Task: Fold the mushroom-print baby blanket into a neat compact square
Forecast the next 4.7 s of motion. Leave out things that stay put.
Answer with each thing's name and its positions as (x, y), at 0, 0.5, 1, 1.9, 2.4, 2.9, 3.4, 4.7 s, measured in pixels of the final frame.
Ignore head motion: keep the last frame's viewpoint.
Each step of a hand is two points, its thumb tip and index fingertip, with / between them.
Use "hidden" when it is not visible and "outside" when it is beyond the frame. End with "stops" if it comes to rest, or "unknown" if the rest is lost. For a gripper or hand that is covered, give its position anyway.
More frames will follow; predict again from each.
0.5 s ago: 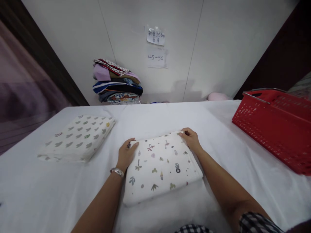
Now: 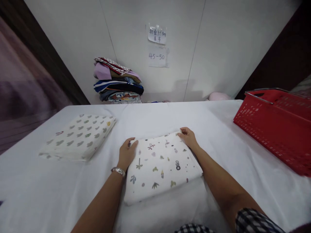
white leaf-print baby blanket: (161, 166) (161, 164) (162, 164) (160, 164) (160, 165) (161, 162) (164, 157) (184, 166)
left hand: (137, 142)/(135, 140) (137, 141)/(135, 139) (137, 141)/(134, 138) (136, 141)/(132, 136) (153, 150)/(147, 140) (149, 144)/(147, 138) (144, 146)/(142, 150) (180, 165)/(177, 163)
right hand: (179, 133)/(180, 130) (179, 133)/(179, 133) (179, 132)/(178, 131) (164, 151)/(162, 138) (164, 150)/(163, 138) (190, 164)/(191, 150) (192, 140)/(192, 131) (193, 155)/(188, 139)

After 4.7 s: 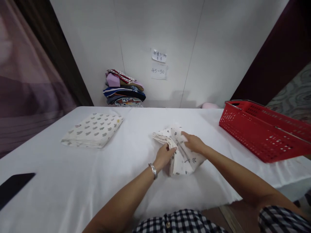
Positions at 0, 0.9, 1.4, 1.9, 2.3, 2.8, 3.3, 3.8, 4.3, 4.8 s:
white leaf-print baby blanket: (179, 151) (188, 145) (296, 93) (279, 122) (279, 122) hidden hidden hidden hidden hidden
cream mushroom-print baby blanket: (95, 129) (95, 129) (95, 129) (95, 129) (95, 129) (95, 129) (93, 129) (91, 128) (148, 159) (146, 150)
left hand: (175, 148)/(174, 148) (176, 159)/(179, 158) (175, 160)/(176, 158) unknown
right hand: (186, 144)/(182, 132) (195, 145)/(189, 134) (293, 99)/(291, 86) (272, 110)/(278, 102) (225, 134)/(222, 132) (178, 173)/(172, 173) (152, 172)/(150, 178) (154, 165)/(152, 165) (168, 145)/(157, 151) (166, 147)/(163, 142)

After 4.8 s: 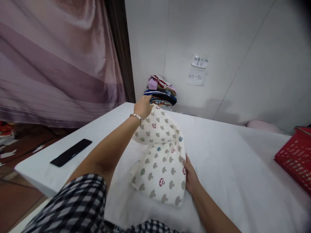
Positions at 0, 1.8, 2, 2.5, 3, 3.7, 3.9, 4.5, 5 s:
cream mushroom-print baby blanket: (161, 155) (190, 157) (188, 156) (185, 161) (185, 159) (183, 159) (183, 158) (176, 163) (177, 162)
left hand: (158, 106)/(156, 102) (164, 142)/(163, 141) (165, 143)/(165, 141) (160, 148)/(157, 158) (148, 150)/(148, 144) (147, 149)/(151, 145) (145, 148)/(148, 143) (139, 173)/(143, 166) (134, 167)/(136, 163)

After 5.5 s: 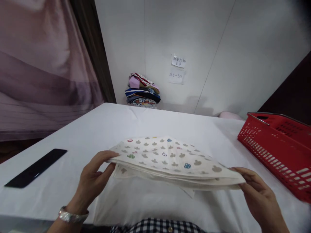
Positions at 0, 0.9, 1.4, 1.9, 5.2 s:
cream mushroom-print baby blanket: (168, 162) (172, 155) (167, 167) hidden hidden
left hand: (115, 163)/(119, 156) (118, 146)/(119, 144) unknown
right hand: (237, 179)/(234, 170) (234, 167)/(236, 153) (254, 180)/(256, 171) (216, 104)/(218, 99) unknown

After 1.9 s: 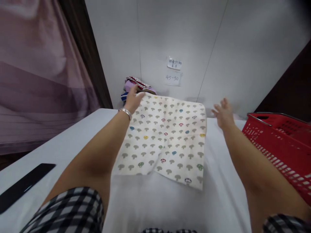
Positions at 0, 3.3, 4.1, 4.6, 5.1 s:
cream mushroom-print baby blanket: hidden hidden (147, 167) (148, 166) (171, 146)

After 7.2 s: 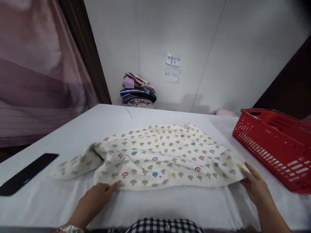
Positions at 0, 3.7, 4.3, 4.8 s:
cream mushroom-print baby blanket: (158, 157) (153, 145) stops
right hand: (240, 169)/(243, 162) (245, 179)/(240, 175) (247, 180)/(238, 175) (251, 173)/(245, 170)

